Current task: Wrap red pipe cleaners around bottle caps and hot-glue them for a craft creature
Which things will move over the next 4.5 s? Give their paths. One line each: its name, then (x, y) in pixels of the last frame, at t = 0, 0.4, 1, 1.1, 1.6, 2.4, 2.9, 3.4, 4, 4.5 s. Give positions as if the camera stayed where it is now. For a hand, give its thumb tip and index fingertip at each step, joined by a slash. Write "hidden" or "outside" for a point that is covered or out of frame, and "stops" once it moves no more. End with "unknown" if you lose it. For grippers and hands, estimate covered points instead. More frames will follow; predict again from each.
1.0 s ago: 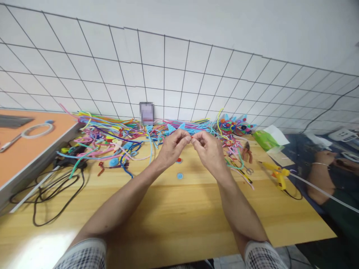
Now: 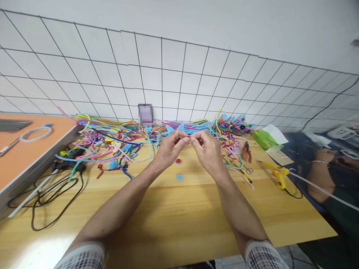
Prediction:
left hand: (192, 138)/(188, 141) (187, 132)/(183, 139) (190, 135)/(186, 141) (189, 135)/(185, 141) (187, 133)/(183, 140) (192, 137)/(187, 142) (187, 135)/(184, 141) (191, 138)/(187, 141) (194, 137)/(189, 142) (193, 142)/(187, 146)
right hand: (192, 137)/(191, 142) (189, 136)/(184, 135) (191, 137)/(185, 137) (190, 138)/(184, 137) (188, 137)/(183, 135) (191, 139)/(186, 138) (188, 139)/(183, 136) (192, 139)/(186, 139) (193, 139)/(189, 137) (191, 141)/(186, 140)

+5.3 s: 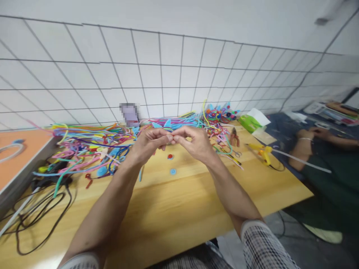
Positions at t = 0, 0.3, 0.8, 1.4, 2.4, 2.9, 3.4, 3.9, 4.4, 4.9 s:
yellow hot glue gun: (264, 152) (264, 152) (264, 152) (264, 149) (191, 156) stops
left hand: (176, 138)/(172, 141) (189, 153)/(180, 155) (168, 175)/(166, 177) (164, 174)/(164, 174) (165, 172)/(167, 174) (167, 173)/(170, 174) stops
right hand: (174, 136)/(169, 137) (184, 148)/(181, 147) (215, 176)/(214, 174) (258, 155)/(262, 152) (188, 161)/(192, 162) (190, 163)/(191, 159) (191, 163)/(191, 159) (192, 163)/(192, 161) stops

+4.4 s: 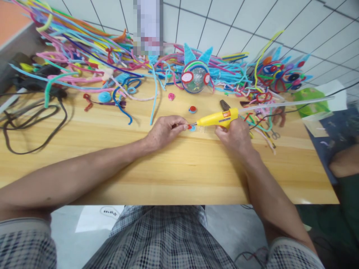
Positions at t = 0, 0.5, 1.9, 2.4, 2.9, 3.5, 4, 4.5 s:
small red pipe cleaner coil: (190, 127) (189, 126) (188, 127) (187, 127) (188, 120) (220, 75) (247, 51) (241, 61)
yellow hot glue gun: (220, 119) (220, 119) (258, 102) (293, 124) (331, 146) stops
left hand: (187, 127)/(188, 129) (187, 126)/(188, 129) (189, 126)/(185, 129) (188, 128)/(184, 129) (190, 120)/(186, 125) (224, 71)/(212, 84) (268, 36)/(235, 62) (249, 56)/(238, 72)
right hand: (218, 127)/(219, 125) (220, 127)/(220, 126) (245, 111)/(244, 109) unknown

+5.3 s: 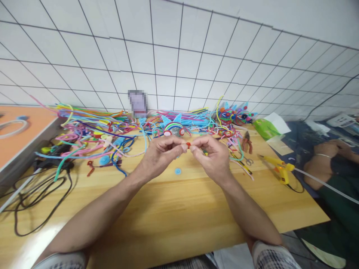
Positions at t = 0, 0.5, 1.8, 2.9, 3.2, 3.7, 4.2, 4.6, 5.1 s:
small red pipe cleaner coil: (188, 145) (188, 145) (190, 145) (183, 162) (171, 176) (173, 180) (175, 182) stops
yellow hot glue gun: (282, 169) (282, 169) (282, 169) (282, 169) (279, 167) (277, 157) (207, 158) (205, 165) (205, 165)
left hand: (190, 147)/(188, 152) (190, 147)/(186, 152) (191, 146)/(185, 151) (186, 164)/(180, 166) (172, 177)/(170, 179) (172, 181)/(171, 183) (173, 182)/(173, 186) stops
right hand: (192, 146)/(191, 148) (191, 146)/(191, 148) (187, 145)/(191, 146) (240, 164)/(245, 176) (284, 182)/(292, 182) (270, 161)/(274, 162) (197, 164)/(206, 165) (204, 168)/(204, 165) (206, 168)/(206, 167)

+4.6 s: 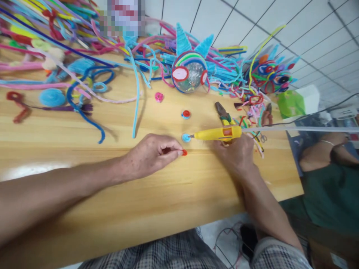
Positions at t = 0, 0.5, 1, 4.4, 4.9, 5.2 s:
right hand: (218, 138)/(218, 135) (219, 139)/(218, 137) (219, 139)/(218, 139) (204, 146)/(203, 149) unknown

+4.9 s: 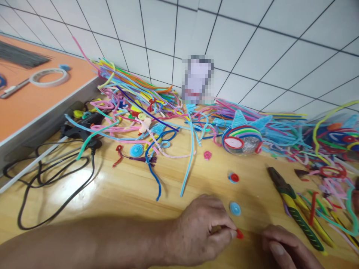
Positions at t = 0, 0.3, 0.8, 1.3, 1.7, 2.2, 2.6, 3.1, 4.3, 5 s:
small red pipe cleaner coil: (239, 234) (238, 233) (234, 222) (243, 228) (260, 235) (272, 223) (258, 222) (252, 212) (251, 219) (261, 240)
left hand: (234, 234)/(235, 240) (232, 234)/(234, 239) (232, 221)/(233, 230) (247, 233)/(236, 228) (265, 240)/(253, 237) (265, 222)/(262, 228) (249, 218)/(247, 225) (243, 207)/(243, 218) (245, 221)/(247, 227) (251, 239)/(257, 247)

